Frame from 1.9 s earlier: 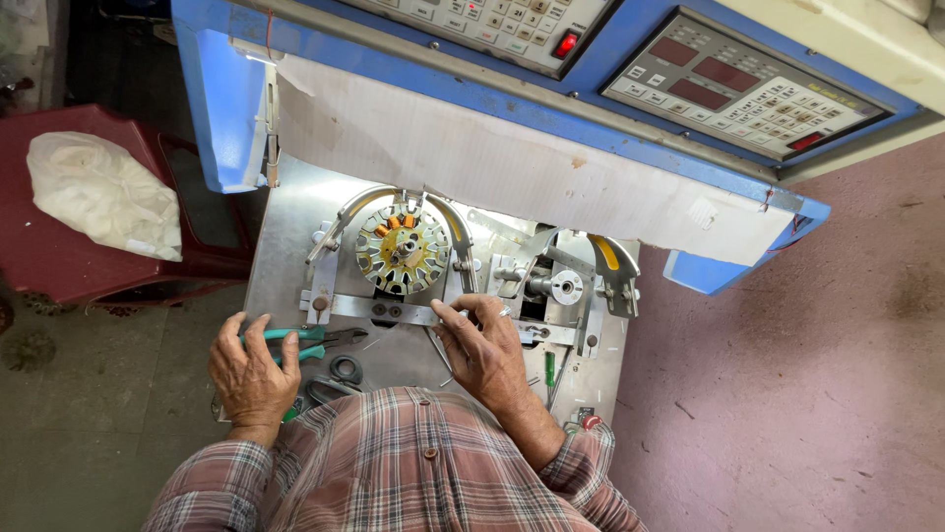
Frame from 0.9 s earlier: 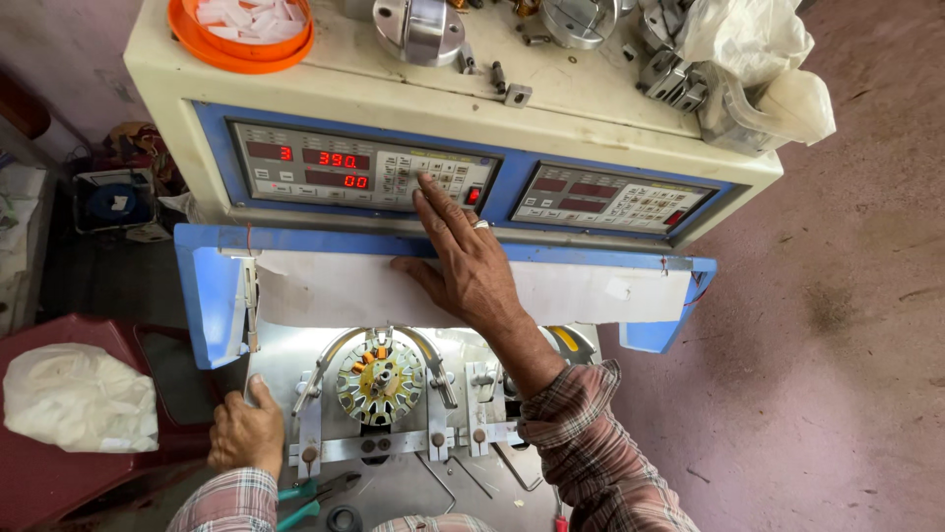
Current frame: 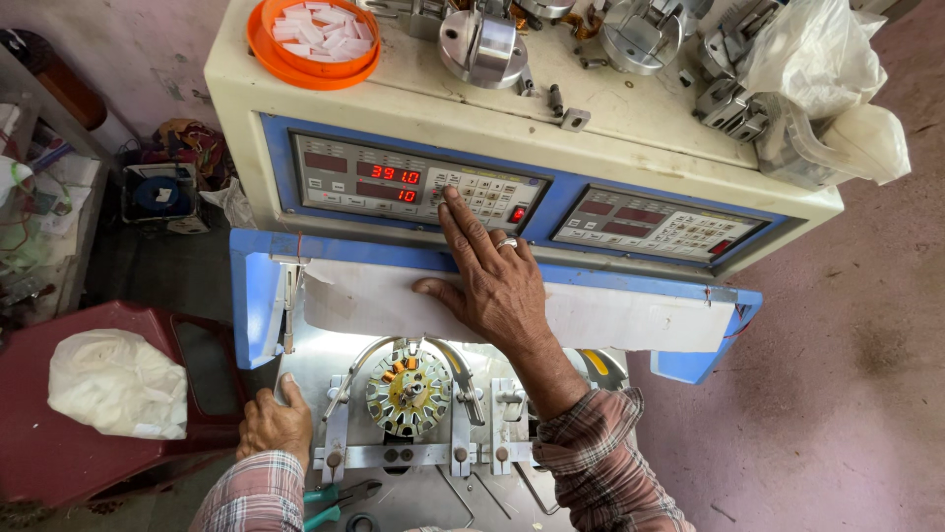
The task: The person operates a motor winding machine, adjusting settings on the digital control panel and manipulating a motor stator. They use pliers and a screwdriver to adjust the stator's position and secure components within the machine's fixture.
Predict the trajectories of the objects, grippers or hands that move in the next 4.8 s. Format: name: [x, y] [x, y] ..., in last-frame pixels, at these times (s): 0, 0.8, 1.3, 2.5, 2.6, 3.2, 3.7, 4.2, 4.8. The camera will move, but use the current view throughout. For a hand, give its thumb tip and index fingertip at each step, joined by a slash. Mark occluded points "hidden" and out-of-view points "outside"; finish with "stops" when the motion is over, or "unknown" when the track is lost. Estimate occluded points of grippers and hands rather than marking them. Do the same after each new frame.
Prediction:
right hand: [416, 292]/[444, 209] [452, 286]/[496, 228] [446, 292]/[502, 212] [433, 296]/[473, 230] [423, 298]/[459, 227] [408, 291]/[458, 207] [410, 292]/[459, 212] [409, 290]/[452, 230] [409, 288]/[454, 226]

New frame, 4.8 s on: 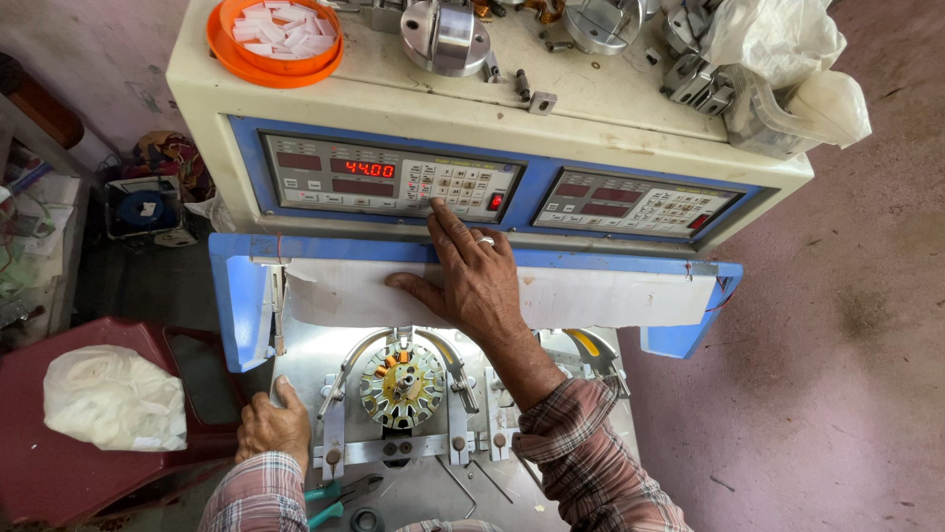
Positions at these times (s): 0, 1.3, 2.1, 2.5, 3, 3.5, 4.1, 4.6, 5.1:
left hand: [283, 379]/[267, 401] [284, 379]/[269, 399] [286, 379]/[269, 401] [285, 379]/[271, 400] [286, 382]/[272, 405] [311, 482]/[270, 473] outside outside outside
right hand: [395, 285]/[436, 220] [405, 283]/[460, 226] [404, 282]/[457, 225] [405, 283]/[462, 214] [404, 281]/[473, 204] [465, 357]/[496, 298] [511, 475]/[521, 435] [480, 473]/[479, 442] [463, 484]/[464, 438]

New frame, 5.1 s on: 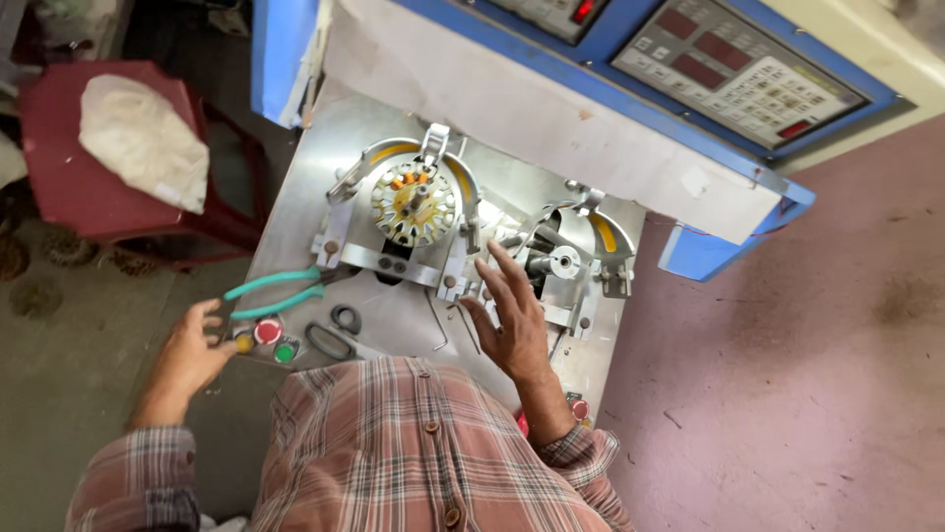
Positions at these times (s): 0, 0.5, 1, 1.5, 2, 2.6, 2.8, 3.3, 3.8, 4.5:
left hand: [235, 347]/[212, 301] [303, 246]/[284, 214] [309, 261]/[300, 234] stops
right hand: [459, 302]/[480, 260] [492, 289]/[508, 253] [483, 279]/[493, 246] [483, 270]/[491, 240] [485, 263]/[492, 236] [487, 236]/[497, 206] [488, 231]/[497, 199] [492, 199]/[496, 176] [448, 150]/[446, 145] [459, 156]/[447, 136]

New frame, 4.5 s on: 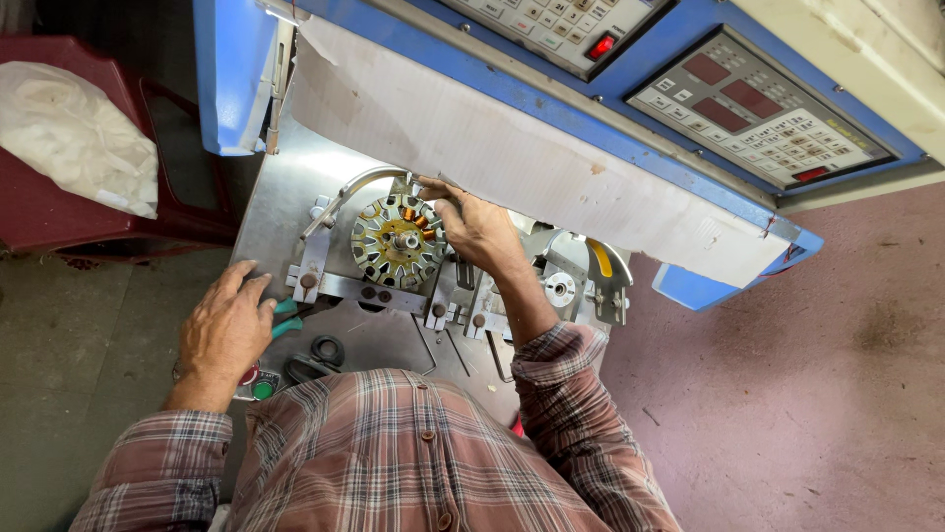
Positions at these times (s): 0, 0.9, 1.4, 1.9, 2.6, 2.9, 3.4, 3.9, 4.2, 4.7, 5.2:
left hand: [273, 305]/[266, 280] [295, 293]/[298, 279] [372, 256]/[404, 243] [366, 240]/[406, 226] [357, 253]/[393, 237] [359, 250]/[391, 237] [399, 251]/[386, 233] [400, 203]/[411, 188] [395, 201]/[399, 183] [403, 191]/[396, 167] [391, 175]/[391, 152]
right hand: [433, 195]/[419, 173] [445, 239]/[431, 193] [442, 235]/[430, 193] [433, 236]/[430, 198] [425, 232]/[432, 188] [427, 225]/[450, 203] [416, 238]/[417, 219] [411, 138]/[444, 44] [366, 97]/outside [360, 92]/outside [355, 91]/outside

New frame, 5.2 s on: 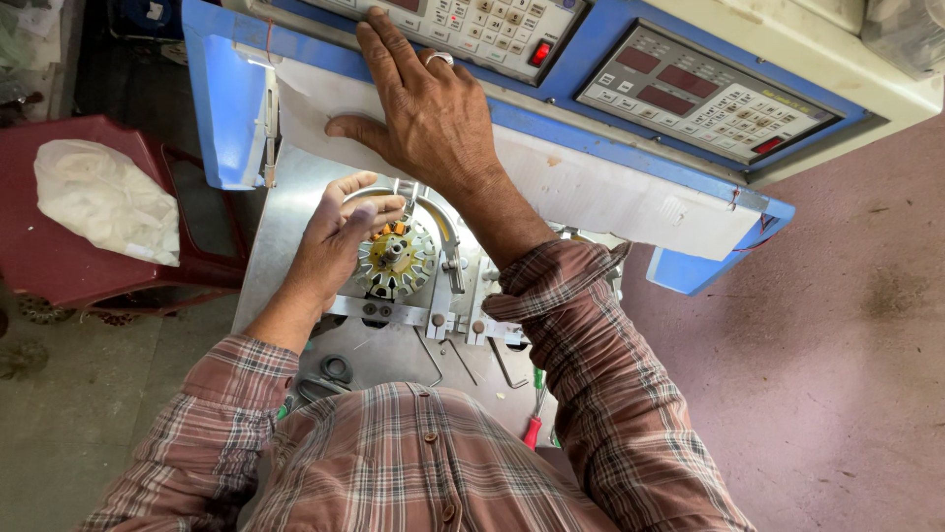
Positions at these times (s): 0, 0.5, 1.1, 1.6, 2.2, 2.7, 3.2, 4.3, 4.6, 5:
left hand: [368, 199]/[372, 181] [368, 196]/[372, 178] [366, 197]/[370, 180] [311, 288]/[306, 273] [279, 402]/[266, 380] [282, 409]/[264, 375] [285, 412]/[260, 372] [287, 399]/[246, 362] stops
right hand: [331, 130]/[371, 27] [329, 128]/[367, 28] [334, 135]/[363, 34] [462, 255]/[476, 229] [482, 323]/[490, 300] [483, 321]/[490, 298] [481, 323]/[489, 299] [476, 328]/[483, 306] [471, 329]/[475, 308] [468, 330]/[473, 308]

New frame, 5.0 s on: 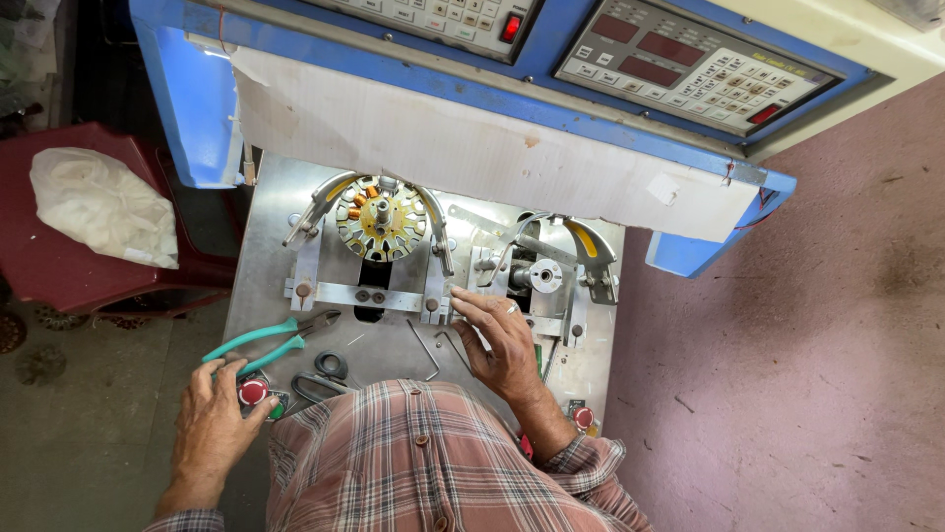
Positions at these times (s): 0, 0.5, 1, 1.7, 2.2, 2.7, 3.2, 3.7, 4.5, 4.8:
teal-handled pliers: [286, 334] [286, 334] [286, 334] [286, 345] [283, 353] [303, 341] stops
left hand: [278, 402]/[240, 365] [278, 397]/[240, 362] [270, 393]/[240, 361] [252, 392]/[235, 357] [241, 365]/[235, 346] [260, 347]/[253, 332] stops
right hand: [453, 324]/[455, 302] [453, 325]/[455, 303] [451, 327]/[454, 306] [412, 363]/[414, 338] [394, 413]/[409, 383] [392, 443]/[435, 392] [390, 440]/[433, 383] [389, 440]/[432, 382] unknown

